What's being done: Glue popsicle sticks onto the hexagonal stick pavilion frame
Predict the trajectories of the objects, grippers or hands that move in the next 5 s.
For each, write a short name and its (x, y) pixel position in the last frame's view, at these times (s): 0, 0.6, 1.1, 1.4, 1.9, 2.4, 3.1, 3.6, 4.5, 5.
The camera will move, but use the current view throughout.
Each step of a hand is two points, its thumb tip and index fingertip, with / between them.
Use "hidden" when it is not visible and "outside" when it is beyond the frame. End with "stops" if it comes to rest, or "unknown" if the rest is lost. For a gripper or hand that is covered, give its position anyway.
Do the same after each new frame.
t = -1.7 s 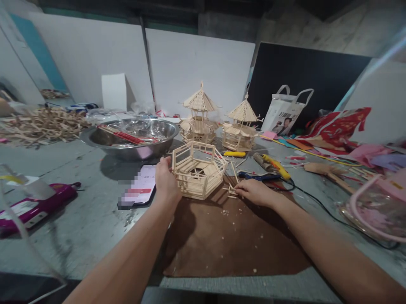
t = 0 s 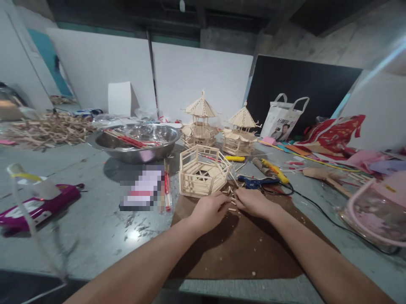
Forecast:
yellow hot glue gun: (275, 170) (275, 170) (275, 170) (267, 167) (267, 148) (181, 156) (195, 167) (187, 171) stops
left hand: (229, 204)/(232, 206) (226, 204)/(225, 209) (226, 202)/(221, 210) (226, 203)/(220, 210) (226, 205)/(224, 209) (224, 205)/(221, 208) (226, 206)/(225, 212) unknown
right hand: (235, 199)/(238, 200) (231, 205)/(231, 204) (268, 166)/(267, 167) (274, 169)/(277, 175) (276, 151)/(278, 159) (228, 167)/(228, 165) (212, 174)/(219, 184) (210, 175)/(216, 183) (210, 176)/(214, 184) (210, 176)/(211, 181)

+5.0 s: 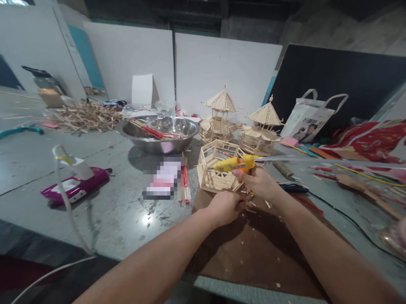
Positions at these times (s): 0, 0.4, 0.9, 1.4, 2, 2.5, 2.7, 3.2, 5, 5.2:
yellow hot glue gun: (238, 164) (238, 164) (240, 163) (242, 162) (262, 159) stops
right hand: (233, 172)/(233, 178) (233, 171)/(235, 179) (234, 171)/(234, 177) (237, 170)/(240, 178) (258, 166)/(268, 178) (257, 169)/(265, 178) (257, 168)/(265, 177) (258, 169)/(265, 177) (255, 170)/(256, 175) (256, 170)/(259, 176)

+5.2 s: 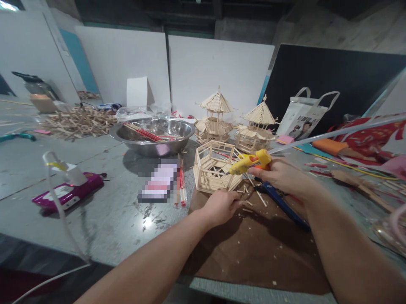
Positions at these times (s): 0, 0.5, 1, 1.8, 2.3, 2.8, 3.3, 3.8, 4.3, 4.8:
yellow hot glue gun: (254, 161) (250, 158) (233, 164) (257, 150) (296, 167) (294, 171) (293, 175) (291, 181) stops
short wooden stick: hidden hidden hidden hidden hidden (244, 190) (242, 184) (241, 185) (223, 174) (214, 172)
left hand: (241, 202)/(238, 207) (241, 203)/(239, 209) (241, 203)/(240, 208) (240, 203)/(238, 208) (240, 200)/(237, 207) (243, 190)/(241, 200) (245, 189)/(240, 193) (245, 190)/(240, 190) (236, 203)/(243, 203) (231, 207)/(242, 208)
right hand: (250, 170)/(254, 175) (246, 167)/(250, 175) (228, 171)/(228, 173) (253, 157)/(257, 167) (289, 164)/(295, 169) unknown

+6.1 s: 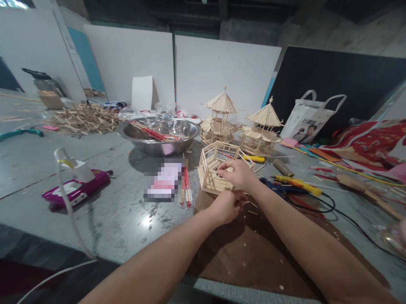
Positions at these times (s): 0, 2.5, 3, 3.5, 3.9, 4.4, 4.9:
right hand: (219, 172)/(217, 174) (211, 175)/(211, 174) (211, 173)/(210, 172) (211, 172)/(209, 174) (211, 171)/(208, 173) (206, 176)/(210, 169) (214, 154)/(212, 150)

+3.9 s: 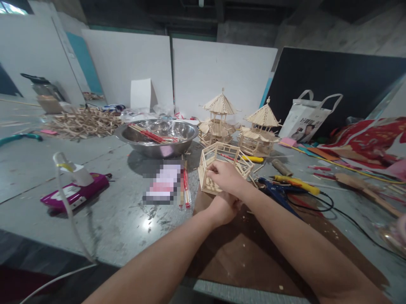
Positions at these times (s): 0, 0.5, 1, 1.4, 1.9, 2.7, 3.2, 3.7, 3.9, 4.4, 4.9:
short wooden stick: hidden hidden hidden (249, 192) (242, 177) (233, 178) stops
left hand: (237, 202)/(245, 192) (238, 203)/(244, 196) (238, 204)/(246, 204) (243, 204)/(249, 203) (237, 183)/(236, 182) (231, 185)/(231, 190) (230, 186)/(231, 185) (230, 185)/(231, 180) stops
right hand: (209, 172)/(207, 174) (205, 178)/(209, 171) (211, 156)/(210, 151) (273, 142)/(267, 153) (251, 176)/(245, 175) (237, 175)/(237, 178) (236, 176)/(235, 178) stops

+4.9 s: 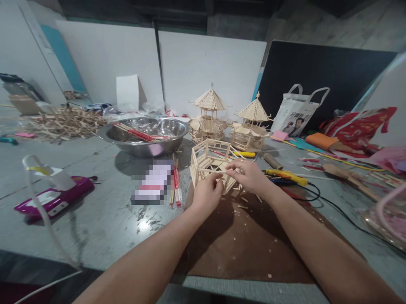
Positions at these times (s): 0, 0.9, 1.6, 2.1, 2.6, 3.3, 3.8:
yellow hot glue gun: (286, 176) (286, 176) (286, 176) (286, 176) (297, 152) (254, 161) (256, 162)
left hand: (220, 181)/(223, 177) (218, 176)/(218, 167) (238, 196)/(234, 203) (236, 200)/(234, 206) (236, 200)/(237, 205) (235, 202)/(236, 206) (237, 202)/(234, 206)
right hand: (227, 171)/(224, 172) (226, 170)/(225, 171) (321, 140)/(318, 153) (285, 171)/(288, 173) (296, 156)/(296, 164) (255, 179)/(258, 179) (255, 175)/(260, 180)

